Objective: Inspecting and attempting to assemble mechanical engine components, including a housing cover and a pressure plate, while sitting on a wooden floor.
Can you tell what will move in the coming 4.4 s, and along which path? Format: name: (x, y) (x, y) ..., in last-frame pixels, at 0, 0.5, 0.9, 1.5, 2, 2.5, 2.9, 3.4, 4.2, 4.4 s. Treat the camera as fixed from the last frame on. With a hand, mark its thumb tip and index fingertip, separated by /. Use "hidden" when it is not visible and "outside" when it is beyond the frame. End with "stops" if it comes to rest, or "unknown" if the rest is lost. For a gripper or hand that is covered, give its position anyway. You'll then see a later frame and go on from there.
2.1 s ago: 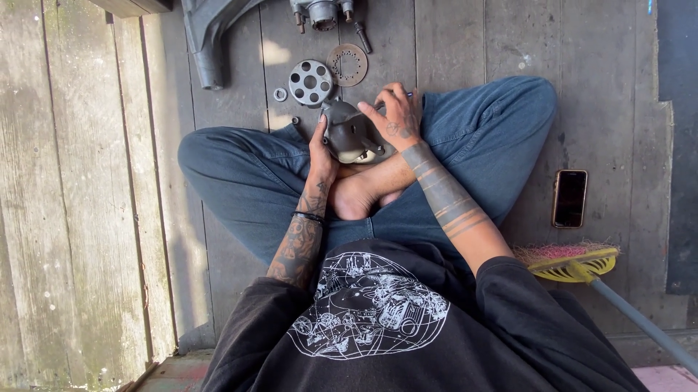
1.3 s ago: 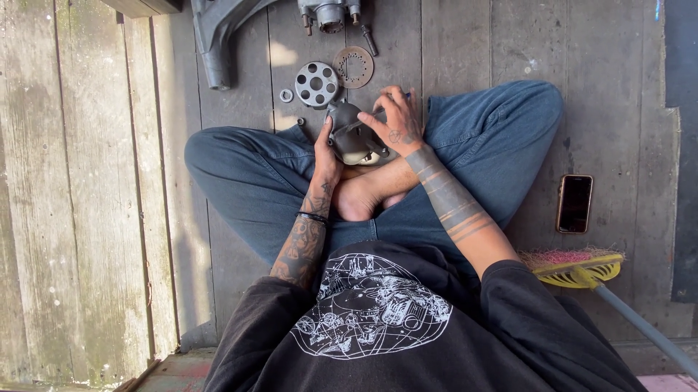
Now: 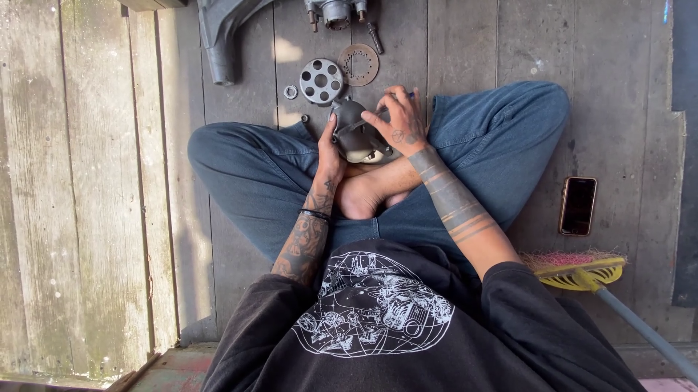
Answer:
right hand: (360, 113)/(381, 111) (363, 108)/(384, 108) (365, 111)/(383, 108) (363, 114)/(381, 112) (372, 104)/(390, 104) (375, 99)/(393, 106) (370, 105)/(389, 108) (377, 99)/(396, 107) (371, 104)/(390, 108) (369, 107)/(388, 108)

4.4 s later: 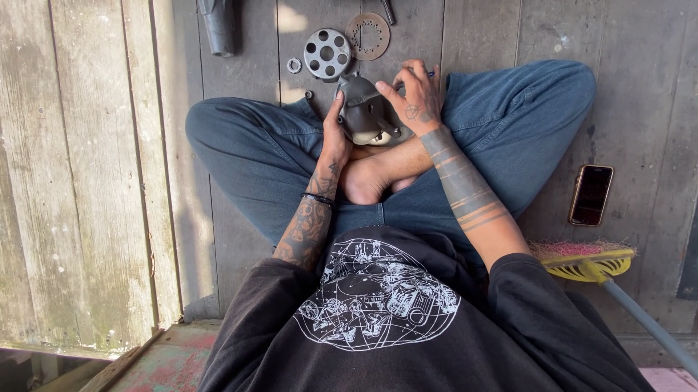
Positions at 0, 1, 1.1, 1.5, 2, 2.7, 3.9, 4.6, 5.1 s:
round gray metal housing cover: (368, 111) (367, 111) (366, 111) (369, 111) (369, 111) (368, 106) (361, 112) (363, 141) (390, 156)
small wire brush with blue handle: (397, 87) (403, 83) (402, 83) (393, 89) (399, 84) (412, 72) (414, 78) (449, 90) (465, 156)
left hand: (338, 95)/(355, 89) (338, 95)/(356, 92) (338, 95)/(356, 91) (339, 95)/(357, 90) (340, 97)/(357, 91) (341, 103)/(359, 95) (330, 106)/(349, 95) (298, 137)/(346, 125) (326, 146)/(369, 136)
right hand: (377, 85)/(397, 87) (381, 80)/(402, 84) (382, 79)/(402, 84) (374, 89)/(393, 86) (378, 84)/(398, 83) (392, 70)/(409, 75) (393, 78)/(409, 81) (424, 98)/(451, 87) (437, 186)/(462, 146)

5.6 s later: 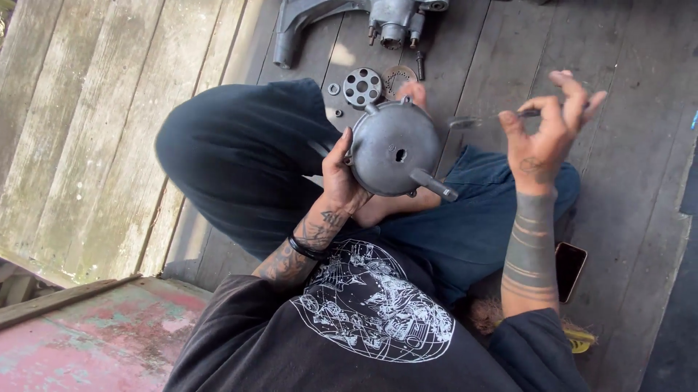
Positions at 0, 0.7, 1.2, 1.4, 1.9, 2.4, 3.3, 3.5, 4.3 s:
round gray metal housing cover: (395, 150) (387, 132) (373, 118) (372, 117) (368, 105) (387, 128) (384, 122) (381, 123) (367, 105)
small wire brush with blue handle: (513, 115) (475, 113) (438, 135) (455, 108) (421, 112) (519, 96) (446, 126) (438, 138) (401, 150)
left hand: (343, 126)/(376, 129) (339, 112)/(373, 115) (329, 107)/(355, 96) (328, 108)/(356, 100) (312, 103)/(344, 89) (333, 124)/(331, 114) (340, 143)/(361, 123) (339, 145)/(350, 120) (327, 123)/(315, 106)
right hand: (489, 113)/(520, 114) (456, 115)/(475, 115) (413, 144)/(441, 133) (437, 106)/(459, 109) (387, 118)/(427, 110) (497, 84)/(527, 98) (436, 119)/(465, 120) (431, 129)/(460, 131) (404, 174)/(410, 143)

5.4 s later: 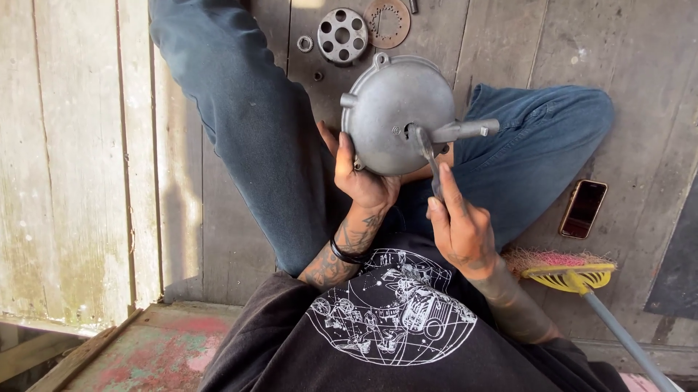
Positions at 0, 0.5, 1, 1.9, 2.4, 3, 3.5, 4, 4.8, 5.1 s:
round gray metal housing cover: (399, 117) (403, 122) (405, 127) (398, 124) (395, 123) (374, 112) (385, 121) (374, 119) (387, 120) (378, 116)
small wire brush with blue handle: (434, 169) (448, 132) (451, 162) (446, 159) (439, 156) (461, 139) (449, 154) (444, 169) (449, 167) (435, 175)
left hand: (335, 138)/(339, 115) (336, 135)/(362, 117) (347, 136)/(371, 118) (328, 132)/(356, 115) (323, 133)/(352, 118) (318, 125)/(328, 125) (326, 122)/(346, 110) (315, 122)/(343, 104) (326, 118)/(342, 110) (320, 119)/(335, 110)
right hand: (434, 198)/(441, 162) (444, 176)/(459, 136) (449, 201)/(458, 169) (447, 183)/(451, 148) (439, 178)/(442, 142) (459, 175)/(465, 146) (458, 181)/(457, 157) (458, 193)/(452, 170) (462, 191)/(456, 168) (449, 200)/(443, 177)

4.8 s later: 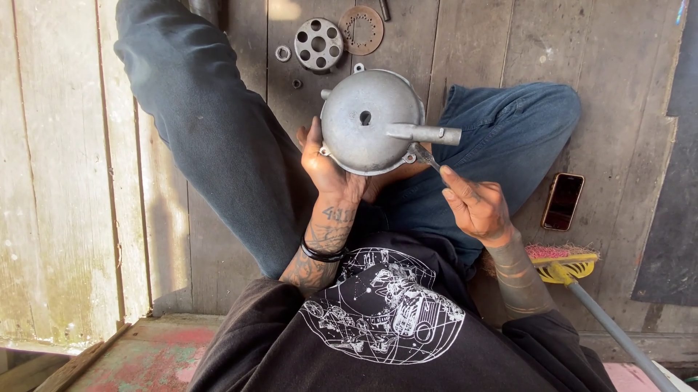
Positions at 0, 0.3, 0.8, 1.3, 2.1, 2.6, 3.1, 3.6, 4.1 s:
round gray metal housing cover: (372, 122) (363, 118) (358, 119) (357, 120) (358, 121) (378, 118) (380, 123) (379, 114) (372, 113)
small wire brush with blue handle: (436, 167) (422, 175) (418, 168) (462, 141) (500, 112) (448, 154) (443, 108) (421, 98) (405, 86)
left hand: (311, 122)/(327, 114) (305, 123)/(320, 114) (302, 125)/(324, 112) (300, 127)/(317, 117) (311, 150)/(328, 132) (332, 134)/(353, 121) (344, 111)/(356, 116) (344, 102)/(351, 102) (328, 102)/(349, 95)
right hand: (450, 190)/(442, 167) (437, 199)/(430, 176) (429, 190)/(420, 167) (458, 173)/(467, 141) (505, 128)/(505, 106) (456, 150)/(451, 148) (440, 102)/(449, 111) (415, 98)/(435, 90) (385, 91)/(397, 90)

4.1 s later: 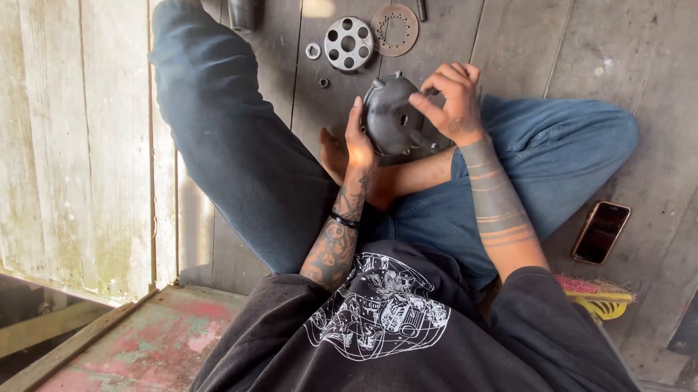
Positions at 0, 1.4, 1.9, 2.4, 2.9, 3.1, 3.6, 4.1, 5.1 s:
round gray metal housing cover: (397, 117) (396, 107) (398, 120) (387, 111) (369, 107) stops
small wire brush with blue handle: (430, 94) (477, 58) (443, 76) (412, 71) (400, 79) (399, 71) (395, 95) (386, 97) (406, 76)
left hand: (354, 103)/(376, 97) (377, 62)/(372, 74) (390, 114)/(362, 124) (242, 112)/(234, 98) (357, 125)/(343, 95) (358, 126)/(344, 101) (357, 118)/(344, 100) (340, 112)/(343, 104) (340, 113)/(342, 104)
right hand: (409, 98)/(422, 97) (487, 56)/(484, 74) (440, 72)/(452, 84) (404, 82)/(425, 79) (398, 96)/(401, 92) (412, 78)/(406, 87) (385, 95)/(399, 95) (381, 103)/(380, 97) (392, 80)/(400, 77)

